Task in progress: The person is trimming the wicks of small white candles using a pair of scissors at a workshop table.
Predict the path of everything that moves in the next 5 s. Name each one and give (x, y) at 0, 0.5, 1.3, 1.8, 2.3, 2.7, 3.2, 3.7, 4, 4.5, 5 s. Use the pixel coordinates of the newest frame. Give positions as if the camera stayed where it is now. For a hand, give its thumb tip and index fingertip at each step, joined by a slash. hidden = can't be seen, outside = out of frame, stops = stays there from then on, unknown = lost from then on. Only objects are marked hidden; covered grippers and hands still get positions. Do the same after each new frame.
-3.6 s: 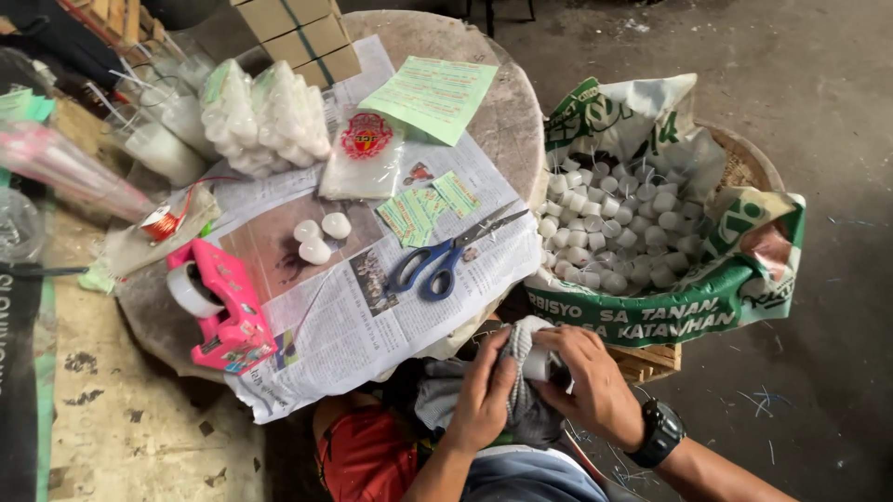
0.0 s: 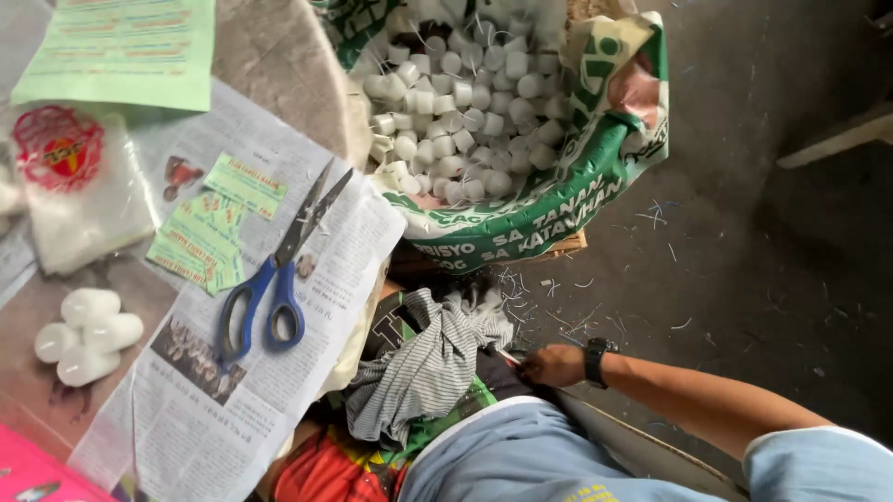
blue-handled scissors: (280, 262) (280, 262) (281, 266) (319, 348) (451, 393) (459, 397) (460, 396) (456, 396) (457, 396) (443, 411) (453, 405)
small white candle: hidden hidden hidden (576, 265) (534, 316) (524, 349) (506, 378) (504, 374) (503, 361) (503, 365) (496, 380)
right hand: (525, 374)/(523, 373) (532, 155)/(520, 135) (514, 70)/(517, 48) (602, 266)/(566, 235) (567, 325)/(523, 301) (550, 328)/(501, 333) (528, 360)/(525, 392) (529, 358)/(522, 378) (529, 360)/(523, 365) (518, 387)/(496, 339) (519, 402)/(494, 346)

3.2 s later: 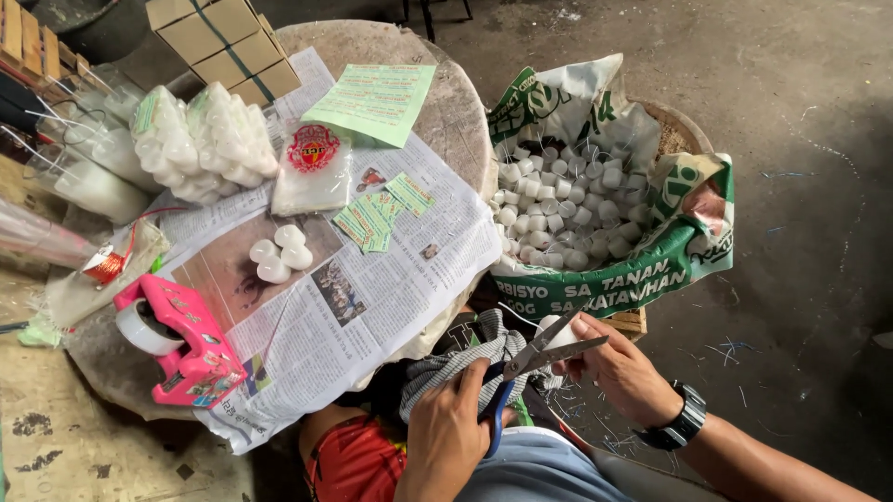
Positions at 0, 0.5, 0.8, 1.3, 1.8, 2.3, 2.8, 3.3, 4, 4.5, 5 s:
blue-handled scissors: (511, 376) (507, 376) (508, 376) (493, 387) (502, 384) (505, 390) (509, 389) (514, 387) (494, 396) (508, 382) (496, 378)
small white candle: (557, 335) (556, 333) (557, 328) (557, 326) (550, 332) (552, 334) (553, 334) (560, 332) (550, 332) (544, 349) (552, 334)
left hand: (507, 412)/(483, 361) (506, 410)/(483, 376) (501, 408)/(483, 388) (502, 431)/(472, 389) (508, 419)/(476, 386) (513, 418)/(479, 398) (519, 419)/(482, 403) (524, 421)/(484, 406) (507, 433)/(477, 399) (517, 417)/(493, 390) (514, 418)/(481, 396)
right hand: (576, 322)/(568, 351) (578, 321)/(568, 342) (577, 328)/(570, 337) (565, 338)/(556, 311) (564, 345)/(553, 314) (563, 347)/(562, 327) (558, 349)/(555, 323) (557, 349)/(577, 332) (562, 342)/(551, 313) (556, 348)/(548, 338) (567, 336)/(556, 323)

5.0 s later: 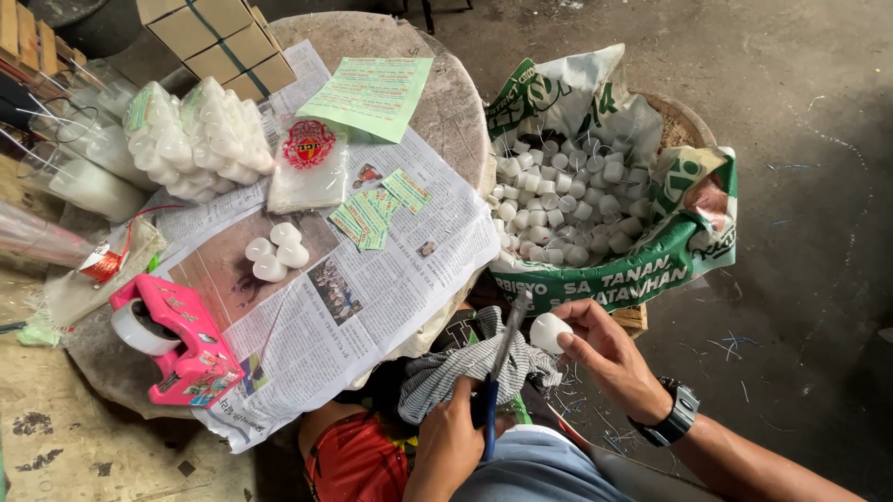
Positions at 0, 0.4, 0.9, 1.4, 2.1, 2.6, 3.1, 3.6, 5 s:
blue-handled scissors: (494, 376) (439, 257) (411, 247) stops
gray striped cloth: (466, 370) (466, 370) (466, 370) (456, 369) (464, 373) (467, 378) (469, 381) (476, 387) (493, 383)
small white candle: (550, 333) (556, 326) (567, 324) (534, 345) (541, 358) (544, 354) (542, 350) (547, 345) (278, 286)
left hand: (512, 417)/(479, 395) (428, 318)/(417, 278) (472, 330)/(464, 323) (507, 345)/(501, 342) (506, 370)/(510, 359) (504, 373)/(506, 363) (524, 388)/(523, 373) (505, 382)/(502, 371) (285, 297)/(246, 280)
right hand: (564, 336)/(554, 322) (568, 329)/(559, 313) (574, 325)/(568, 303) (538, 352)/(528, 331) (547, 357)/(535, 345) (553, 352)/(537, 340) (544, 359)/(535, 338) (557, 331)/(550, 335) (571, 365)/(577, 364)

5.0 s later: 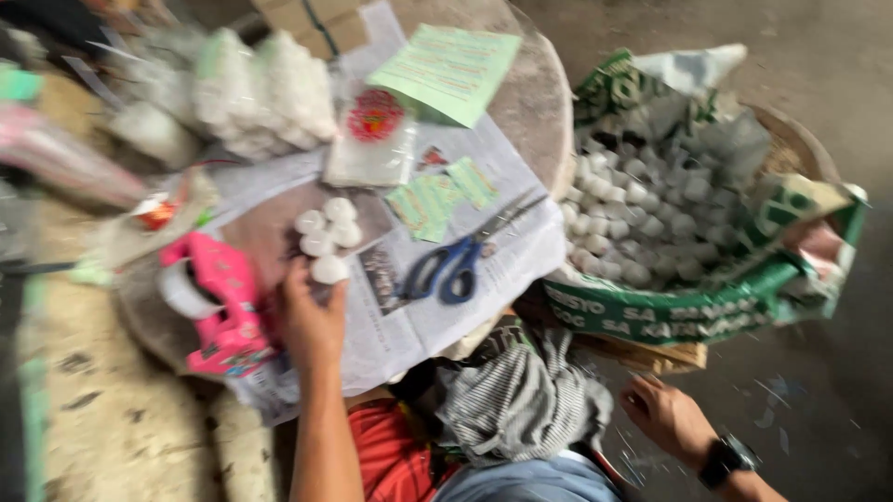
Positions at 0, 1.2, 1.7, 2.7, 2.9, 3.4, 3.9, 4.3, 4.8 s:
blue-handled scissors: (467, 247) (484, 237) (472, 352) (580, 412) (581, 410) (573, 418) stops
small white candle: hidden hidden (665, 243) (653, 416) (655, 410) (655, 388) (656, 385) (654, 379) (663, 380)
left hand: (338, 286)/(302, 263) (461, 267)/(461, 239) (501, 396)/(499, 356) (601, 471)/(573, 407) (595, 462)/(575, 409) (583, 463)/(567, 415) (573, 455)/(559, 412) (561, 456)/(550, 415) (574, 459)/(551, 434)
right hand: (624, 402)/(630, 402) (641, 271)/(641, 258) (676, 253)/(664, 235) (669, 430)/(647, 390) (669, 427)/(654, 394) (672, 406)/(647, 360) (661, 402)/(654, 373) (657, 401)/(657, 366) (658, 404)/(663, 369)

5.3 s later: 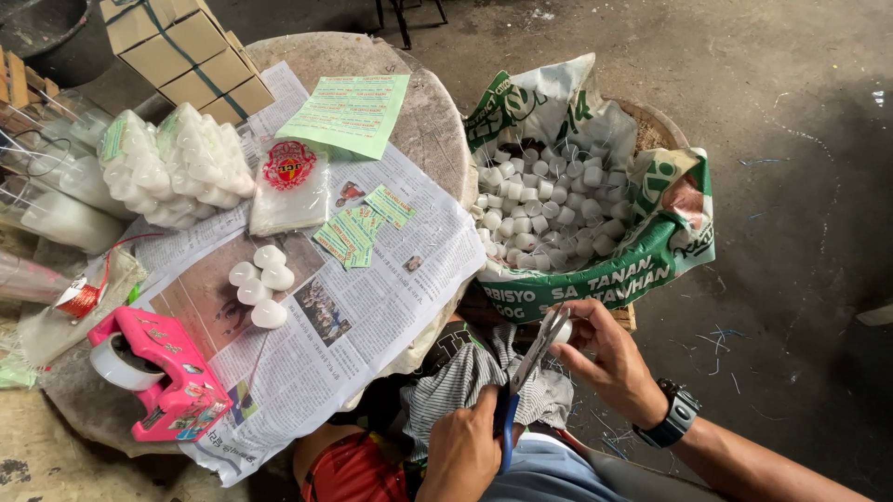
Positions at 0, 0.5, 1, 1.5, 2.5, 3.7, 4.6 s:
blue-handled scissors: (511, 392) (500, 381) (512, 387) (516, 386) (391, 268) (375, 275) (375, 275)
small white candle: (555, 328) (555, 322) (551, 334) (556, 328) (558, 326) (519, 358) (528, 351)
left hand: (513, 423)/(494, 399) (525, 420)/(495, 392) (531, 422)/(499, 388) (533, 427)/(499, 408) (385, 307)/(386, 296) (466, 348)/(470, 354) (490, 374)/(488, 369)
right hand: (556, 348)/(555, 321) (568, 334)/(558, 304) (551, 350)/(551, 321) (557, 344)/(568, 324) (577, 334)/(564, 302) (529, 368)/(516, 345) (546, 339)/(516, 333)

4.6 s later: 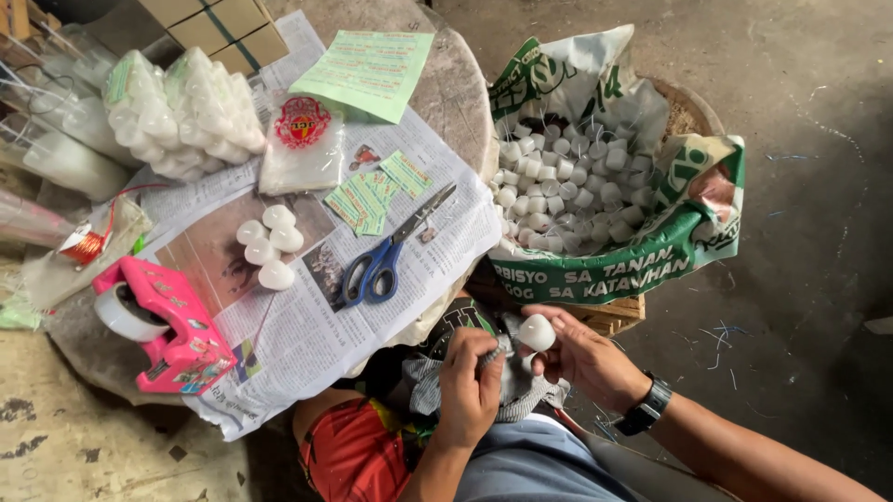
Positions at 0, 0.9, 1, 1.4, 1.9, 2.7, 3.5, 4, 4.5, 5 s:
blue-handled scissors: (392, 244) (392, 244) (392, 244) (392, 244) (391, 237) (395, 232) (469, 370) (497, 357) (514, 346) (496, 353)
gray striped cloth: (488, 379) (485, 384) (483, 383) (493, 371) (507, 375) stops
small white candle: (534, 333) (331, 268) (303, 267) (298, 260) stops
small white candle: hidden hidden hidden hidden hidden hidden (589, 293) (565, 303) (562, 312) (560, 301)
left hand: (498, 354)/(496, 349) (468, 407)/(468, 405) (467, 409)/(463, 407) (434, 385)/(435, 378) (379, 287)/(366, 271) (372, 265)/(376, 232) (485, 396)/(473, 368) (514, 405)/(481, 363) (526, 382)/(507, 348) (490, 389)/(481, 339)
right hand: (556, 322)/(525, 315) (323, 291)/(317, 269) (296, 286)/(295, 263) (343, 242)/(336, 227) (626, 154)/(636, 164) (548, 237)/(546, 230) (599, 311)/(582, 283) (565, 324)/(565, 292) (559, 335)/(567, 301) (582, 303)/(550, 285)

